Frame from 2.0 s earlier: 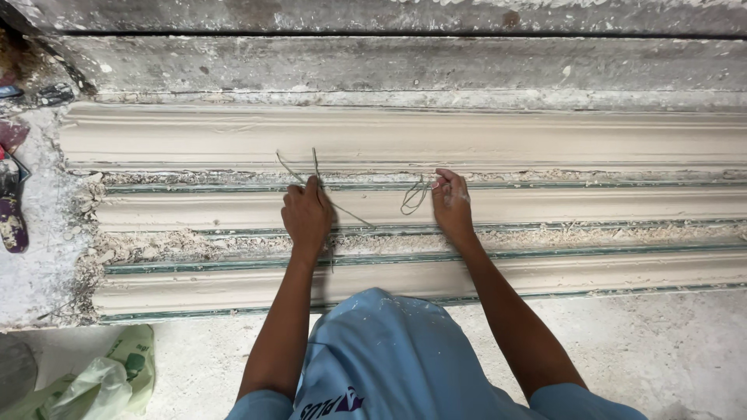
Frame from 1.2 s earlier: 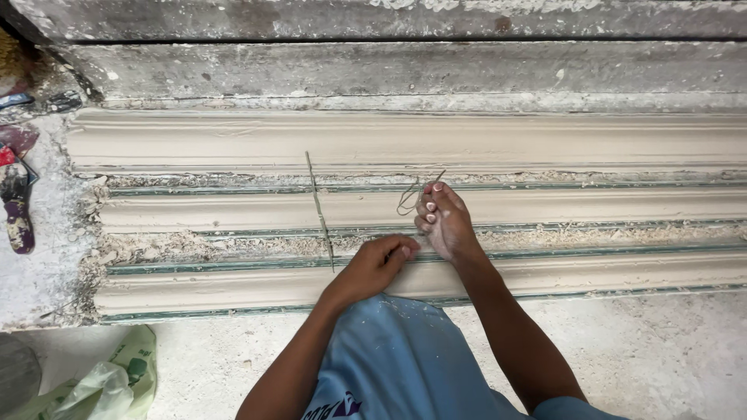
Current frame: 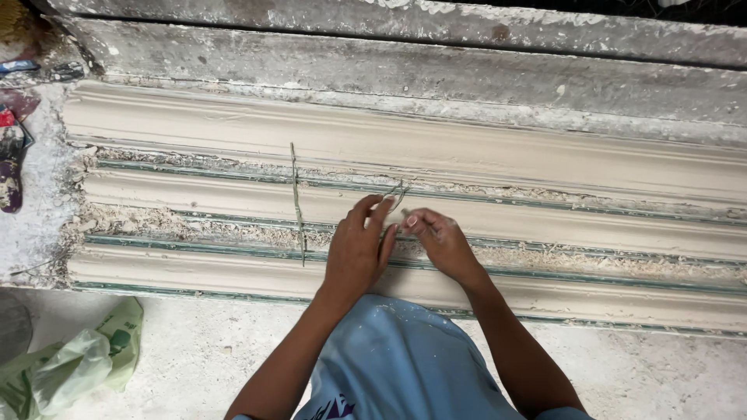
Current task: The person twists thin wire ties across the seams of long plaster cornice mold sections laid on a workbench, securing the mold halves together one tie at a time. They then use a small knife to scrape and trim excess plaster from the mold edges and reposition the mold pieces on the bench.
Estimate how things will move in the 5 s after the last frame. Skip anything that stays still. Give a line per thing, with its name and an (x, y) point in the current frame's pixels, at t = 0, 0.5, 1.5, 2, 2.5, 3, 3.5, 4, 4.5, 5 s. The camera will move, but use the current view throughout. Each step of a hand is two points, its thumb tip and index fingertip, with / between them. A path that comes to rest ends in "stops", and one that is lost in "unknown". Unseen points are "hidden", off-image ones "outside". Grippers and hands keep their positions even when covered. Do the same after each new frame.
thin green wire tie: (394, 222) (415, 214) (424, 218) (429, 242) (431, 238) (435, 232) (424, 226) (427, 234) (434, 238) (428, 236)
left hand: (395, 233)/(396, 208) (386, 229)/(391, 221) (418, 260)/(429, 247) (425, 256)/(429, 250) (422, 230)/(428, 235) (428, 238)/(430, 230) (419, 226)/(424, 229) (421, 228)/(420, 232) (432, 240)/(432, 232) (417, 236)/(425, 231)
right hand: (411, 222)/(404, 225) (449, 209)/(435, 201) (427, 239)/(416, 241) (425, 253)/(426, 251) (429, 237)/(442, 230) (434, 230)/(445, 233) (429, 225)/(431, 220) (428, 226)/(429, 225) (436, 230)/(438, 231) (421, 239)/(418, 225)

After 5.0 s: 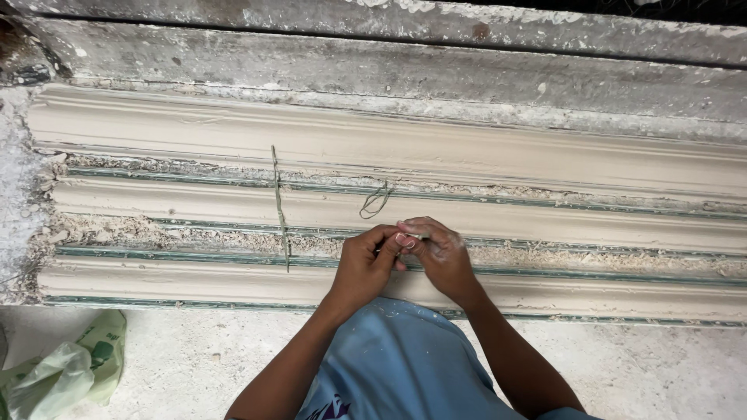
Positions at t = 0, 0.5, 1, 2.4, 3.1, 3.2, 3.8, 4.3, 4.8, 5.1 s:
thin green wire tie: (413, 237) (418, 251) (410, 235) (421, 230) (395, 233) (410, 234) (393, 228) (406, 229) (384, 242) (395, 241)
left hand: (402, 237)/(410, 232) (399, 259)/(391, 274) (390, 258)/(411, 261) (390, 239)/(403, 245) (392, 213)/(384, 208) (394, 227)/(400, 222) (391, 212)/(380, 218) (384, 234)/(394, 236) (368, 207)/(362, 209) (380, 241)/(374, 242)
right hand: (406, 240)/(403, 226) (443, 245)/(441, 258) (442, 228)/(440, 231) (450, 232)/(454, 234) (417, 254)/(427, 255) (439, 237)/(445, 240) (409, 241)/(416, 240) (426, 226)/(430, 226) (395, 248)/(401, 248) (416, 225)/(418, 227)

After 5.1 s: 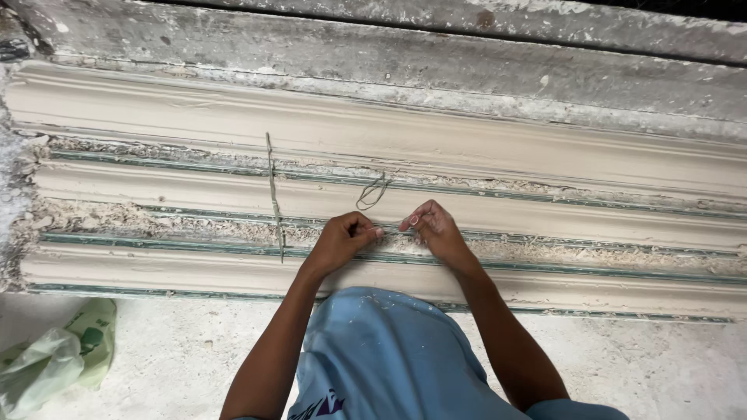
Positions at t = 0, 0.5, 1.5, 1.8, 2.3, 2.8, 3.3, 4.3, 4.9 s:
thin green wire tie: (391, 232) (371, 195) stops
thin green wire tie: (274, 197) (274, 197) (397, 225) (422, 245) (403, 225) (414, 234) (413, 249) (428, 217) (438, 254)
left hand: (376, 232)/(369, 233) (359, 203)/(358, 206) (397, 228)/(399, 219) (405, 264)/(421, 264) (399, 231)/(406, 238) (403, 235)/(403, 230) (390, 244)/(400, 233) (414, 248)/(413, 238) (418, 279)/(426, 273)
right hand: (412, 216)/(414, 218) (426, 200)/(422, 193) (432, 198)/(417, 195) (444, 202)/(434, 206) (420, 209)/(399, 205) (422, 209)/(406, 216) (412, 250)/(407, 259) (420, 229)/(411, 225) (427, 271)/(419, 269)

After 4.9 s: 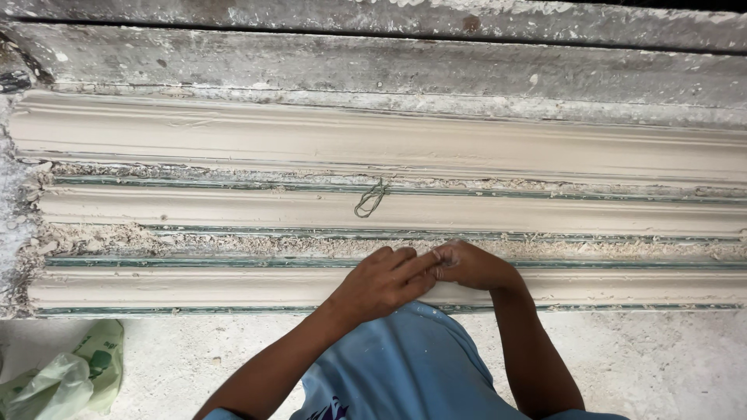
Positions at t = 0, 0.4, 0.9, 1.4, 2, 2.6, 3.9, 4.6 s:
thin green wire tie: (437, 257) (417, 247) (419, 244) (422, 236) (414, 234) (408, 230) (418, 227) (415, 252)
left hand: (419, 283)/(427, 276) (408, 249)/(411, 247) (409, 235)/(412, 235) (417, 244)/(419, 232) (410, 245)/(415, 241) (403, 231)/(403, 233) (399, 239)/(404, 234) (396, 245)/(389, 263)
right hand: (429, 275)/(421, 273) (413, 246)/(419, 243) (420, 239)/(433, 239) (424, 236)/(431, 239) (417, 234)/(420, 226) (408, 233)/(413, 227) (411, 240)/(413, 209) (442, 246)/(442, 254)

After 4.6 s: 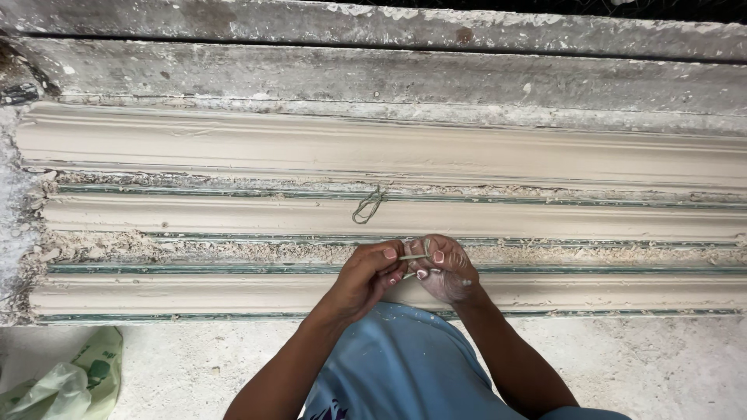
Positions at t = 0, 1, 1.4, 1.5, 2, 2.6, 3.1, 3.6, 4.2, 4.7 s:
thin green wire tie: (412, 258) (385, 245) (423, 257) (422, 266) (379, 246) (387, 247) (425, 283) (384, 249) (384, 245) (412, 266)
left hand: (393, 251)/(386, 269) (383, 228)/(391, 225) (405, 272)/(417, 285) (417, 287)/(423, 294) (372, 224)/(369, 222) (382, 235)/(383, 232) (413, 316)/(422, 319) (372, 229)/(372, 224) (377, 227)/(376, 224) (406, 286)/(410, 291)
right hand: (439, 252)/(439, 260) (412, 266)/(421, 265) (434, 235)/(439, 235) (426, 236)/(433, 235) (407, 260)/(417, 257) (407, 275)/(421, 270) (439, 252)/(443, 248) (413, 266)/(426, 263) (402, 268)/(416, 262) (428, 240)/(435, 237)

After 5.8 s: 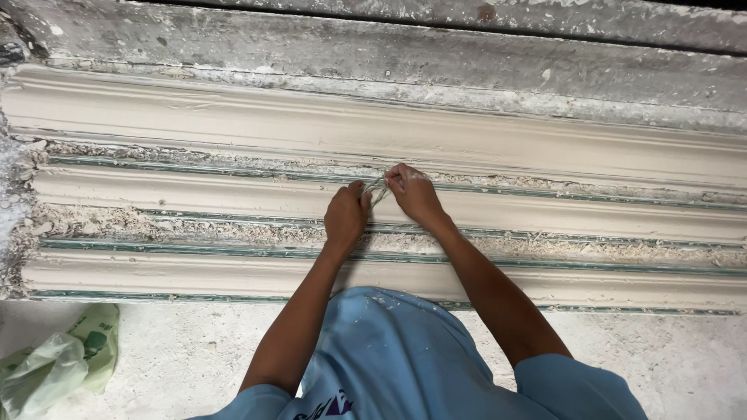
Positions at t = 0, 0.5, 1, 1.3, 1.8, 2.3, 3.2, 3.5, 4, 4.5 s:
thin green wire tie: (376, 191) (383, 180) (392, 165) (439, 157) outside outside hidden hidden hidden hidden
thin green wire tie: (373, 190) (382, 179) (393, 166) (437, 156) outside outside hidden hidden hidden hidden
thin green wire tie: (376, 191) (383, 180) (392, 165) (439, 157) outside outside hidden hidden hidden hidden
left hand: (369, 193)/(362, 187) (369, 191)/(368, 186) (384, 159)/(389, 149) (430, 144)/(432, 129) outside outside (328, 310)/(327, 298) (224, 328)/(222, 315) (78, 242)/(81, 234) (15, 187)/outside
right hand: (386, 180)/(390, 178) (388, 191)/(390, 166) (400, 175)/(403, 170) (432, 167)/(429, 172) outside/(650, 17) outside (367, 249)/(354, 243) (303, 264)/(291, 254) (204, 204)/(197, 199) (143, 185)/(143, 177)

